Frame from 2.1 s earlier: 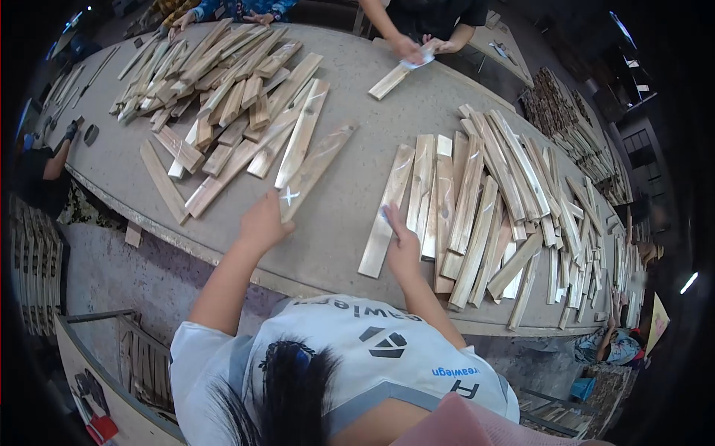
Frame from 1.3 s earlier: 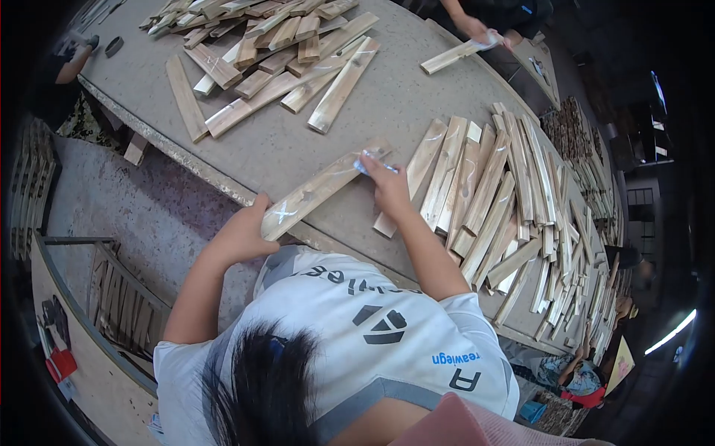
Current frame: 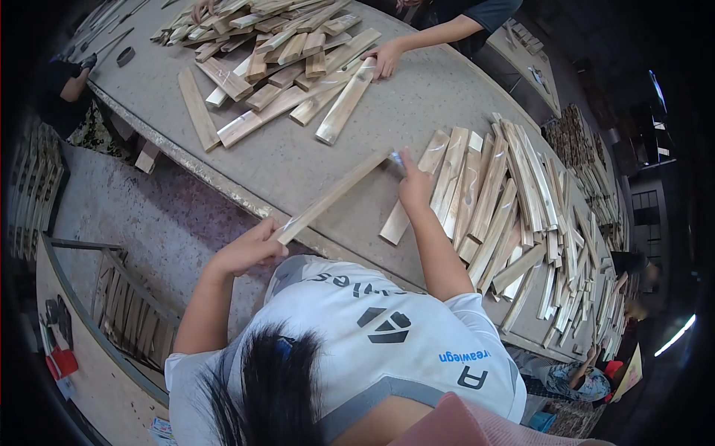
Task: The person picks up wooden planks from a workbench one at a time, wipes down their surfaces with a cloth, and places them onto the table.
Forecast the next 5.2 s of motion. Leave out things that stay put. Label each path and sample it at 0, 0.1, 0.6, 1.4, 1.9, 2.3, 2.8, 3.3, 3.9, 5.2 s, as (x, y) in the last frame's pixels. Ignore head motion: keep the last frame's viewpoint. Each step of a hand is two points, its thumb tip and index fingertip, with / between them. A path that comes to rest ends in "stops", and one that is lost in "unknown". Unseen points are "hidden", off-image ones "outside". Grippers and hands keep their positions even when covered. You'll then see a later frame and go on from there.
folded sandpaper piece: (395, 158) (373, 163) (343, 175) (355, 149) (455, 159) (425, 178) (364, 187) (333, 198) (329, 212) (402, 185)
wooden plank with chalk X: (333, 196) (320, 203) (323, 187) (316, 177) (425, 140) stops
brownish wooden plank with chalk line: (274, 111) (274, 111) (274, 111) (274, 111) (274, 111) (293, 115) (341, 182) (347, 181) (334, 180) (444, 179)
pale wooden plank with dark knot: (326, 95) (326, 95) (326, 95) (326, 95) (326, 95) (326, 95) (326, 95) (326, 95) (326, 95) (347, 162)
left hand: (284, 254)/(279, 237) (280, 238)/(292, 246) (270, 200)/(300, 215) (254, 200)/(279, 207) (323, 127)/(322, 123) (259, 160)/(249, 137) (323, 242)/(308, 181) (347, 248)/(296, 165) (300, 201)/(318, 233) (305, 208)/(297, 181)
right hand: (402, 180)/(391, 152) (387, 183)/(378, 153) (363, 190)/(343, 163) (369, 171)/(355, 143) (453, 185)/(471, 138) (428, 204)/(438, 159) (378, 208)/(368, 171) (346, 211)/(326, 193) (352, 222)/(320, 209) (407, 214)/(408, 171)

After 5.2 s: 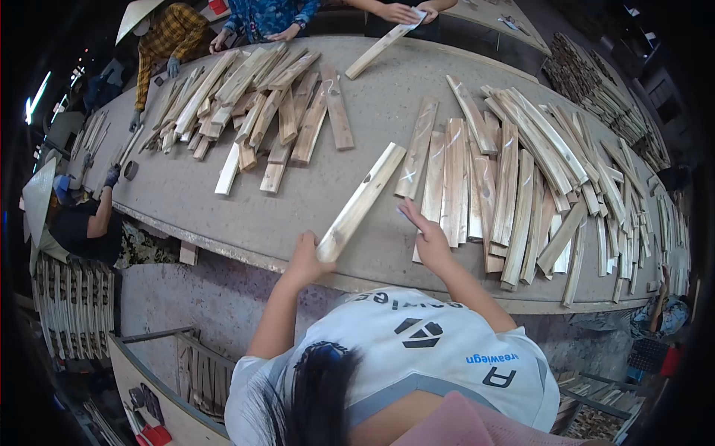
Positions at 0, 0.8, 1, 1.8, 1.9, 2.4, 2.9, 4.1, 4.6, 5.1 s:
folded sandpaper piece: (407, 213) (364, 218) (359, 240) (367, 228) (352, 282) (383, 222) (376, 244) (375, 192) (368, 200) (377, 196)
pale wooden plank with dark knot: (361, 201) (357, 252) (360, 250) (364, 264) (365, 262) (377, 264) (377, 278) (325, 259) (328, 251) (327, 250)
left hand: (330, 263)/(315, 242) (343, 316)/(334, 287) (338, 316)/(328, 281) (360, 327)/(341, 295) (361, 327)/(337, 292) (381, 330)/(358, 302) (340, 318)/(371, 307) (319, 290)/(319, 264) (315, 286)/(319, 266) (316, 282)/(321, 272)
right hand: (422, 238)/(407, 198) (384, 220)/(361, 205) (379, 237)/(354, 229) (391, 231)/(365, 219) (379, 282)/(347, 281) (407, 221)/(382, 212) (406, 244)/(370, 232) (375, 201)/(393, 173) (368, 208)/(374, 178) (376, 205)/(386, 177)

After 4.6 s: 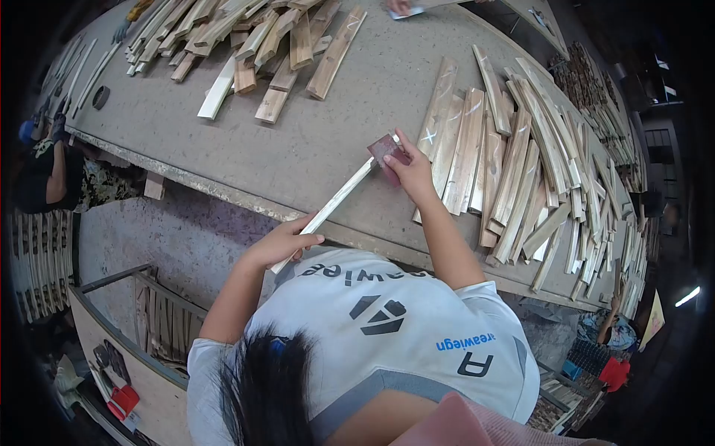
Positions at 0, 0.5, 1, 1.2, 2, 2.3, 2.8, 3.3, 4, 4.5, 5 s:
folded sandpaper piece: (387, 151) (397, 149) (380, 141) (342, 181) (367, 142) (352, 156) (362, 158) (380, 145) (397, 140) (351, 182) (390, 147)
pale wooden plank with dark knot: (337, 201) (333, 198) (333, 196) (330, 193) (324, 186) (324, 186) (336, 188) (344, 182) (346, 178) (335, 191) (337, 191)
left hand: (322, 240)/(322, 215) (323, 235)/(325, 223) (324, 232)/(320, 235) (326, 223)/(318, 239) (318, 205)/(330, 215) (315, 200)/(341, 214) (334, 223)/(325, 244) (340, 221)/(347, 225) (336, 235)/(330, 218) (336, 232)/(336, 216) (333, 234)/(331, 231)
right hand: (385, 159)/(397, 129) (395, 158)/(410, 131) (397, 159)/(380, 135) (366, 188)/(343, 172) (378, 156)/(363, 138) (363, 181)/(341, 166) (373, 175)/(358, 155) (389, 159)/(378, 138) (377, 174)/(364, 154) (366, 207)/(341, 192) (396, 174)/(381, 151)

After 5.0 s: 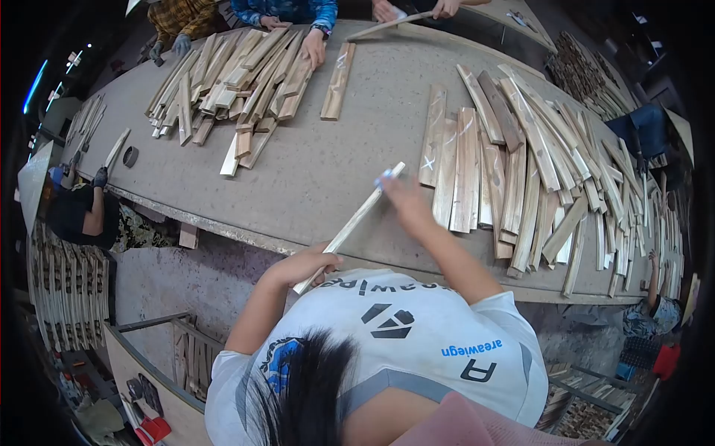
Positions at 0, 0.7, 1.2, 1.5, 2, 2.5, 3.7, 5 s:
folded sandpaper piece: (385, 178) (456, 185) (464, 204) (447, 196) (409, 186) (325, 192) (321, 183) (335, 175)
pale wooden plank with dark knot: (350, 227) (408, 182) (433, 178) stops
plain light wooden plank: hidden hidden hidden hidden (272, 148) (321, 197) (298, 219) (295, 231)
long pale curved wooden plank: hidden hidden hidden (275, 135) (267, 146) (286, 176) stops
left hand: (340, 261)/(340, 260) (372, 225)/(371, 184) (257, 114)/(254, 108) (273, 191)/(263, 169) (255, 213)/(242, 181) (297, 245)/(284, 233) (262, 233)/(276, 246) (284, 252)/(290, 249)
right hand: (396, 202)/(378, 183) (451, 209)/(473, 170) (453, 227)/(480, 192) (438, 219)/(459, 182) (406, 210)/(419, 164) (345, 202)/(323, 184) (327, 197)/(311, 181) (350, 191)/(326, 173)

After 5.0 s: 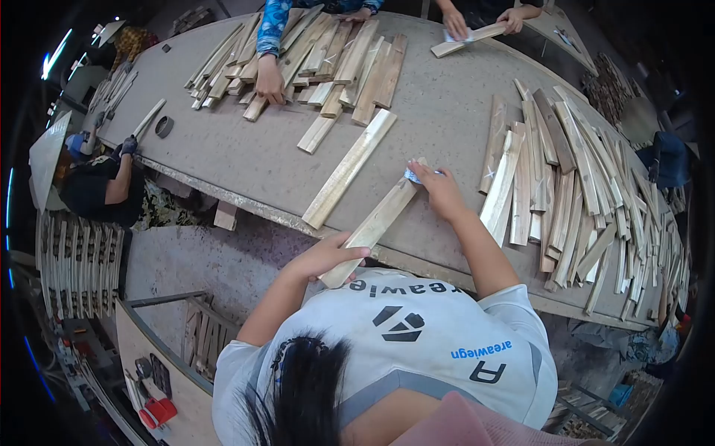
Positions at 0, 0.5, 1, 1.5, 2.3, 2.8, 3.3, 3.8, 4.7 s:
folded sandpaper piece: (414, 174) (388, 208) (403, 183) (370, 242) (492, 174) (433, 175) (515, 169) (434, 161) (407, 173)
plain light wooden plank: (372, 227) (382, 225) (385, 222) (378, 223) (458, 183) stops
long pale curved wooden plank: (350, 167) (350, 167) (350, 167) (350, 167) (343, 178) (407, 192) (474, 147) stops
tan wooden plank with chalk X: (391, 70) (391, 70) (391, 70) (391, 70) (391, 70) (391, 70) (379, 65) (380, 117) (390, 187)
left hand: (368, 250)/(367, 246) (383, 268)/(370, 255) (390, 266)/(378, 256) (355, 230)/(372, 240) (327, 204)/(344, 212) (379, 193)/(396, 209) (371, 118)/(364, 98) (369, 184)/(365, 170) (380, 251)/(374, 226)
right hand: (426, 192)/(406, 171) (416, 216)/(387, 198) (425, 193)/(402, 176) (396, 243)/(365, 233) (489, 192)/(498, 156) (449, 192)/(435, 169) (506, 187)/(515, 155) (449, 187)/(439, 151) (429, 186)/(406, 163)

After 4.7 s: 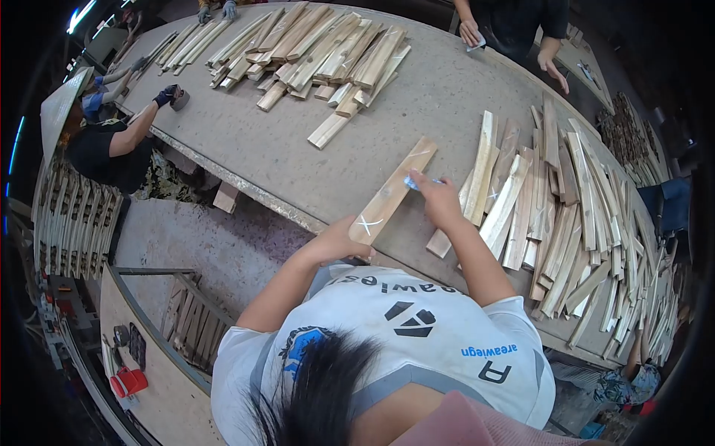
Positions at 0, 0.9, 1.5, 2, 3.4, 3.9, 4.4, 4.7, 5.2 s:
folded sandpaper piece: (412, 182) (392, 161) (380, 141) (332, 167) (332, 148) (344, 150) (351, 145) (461, 154) (435, 174)
tan wooden plank with chalk X: (393, 191) (356, 181) (337, 152) (325, 140) (341, 129) (341, 136) (341, 139) (412, 132) (427, 133)
left hand: (374, 255)/(372, 229) (326, 203)/(345, 220) (315, 189)/(325, 198) (306, 170)/(320, 186) (296, 159)/(322, 161) (297, 162)/(323, 165) (295, 163)/(311, 167) (360, 149)/(372, 153) (310, 158)/(315, 128)
right hand: (432, 198)/(412, 172) (407, 175)/(386, 154) (390, 144)/(377, 131) (356, 173)/(335, 154) (346, 166)/(329, 142) (352, 172)/(337, 148) (364, 165)/(353, 140) (445, 171)/(486, 148) (422, 197)/(447, 162)

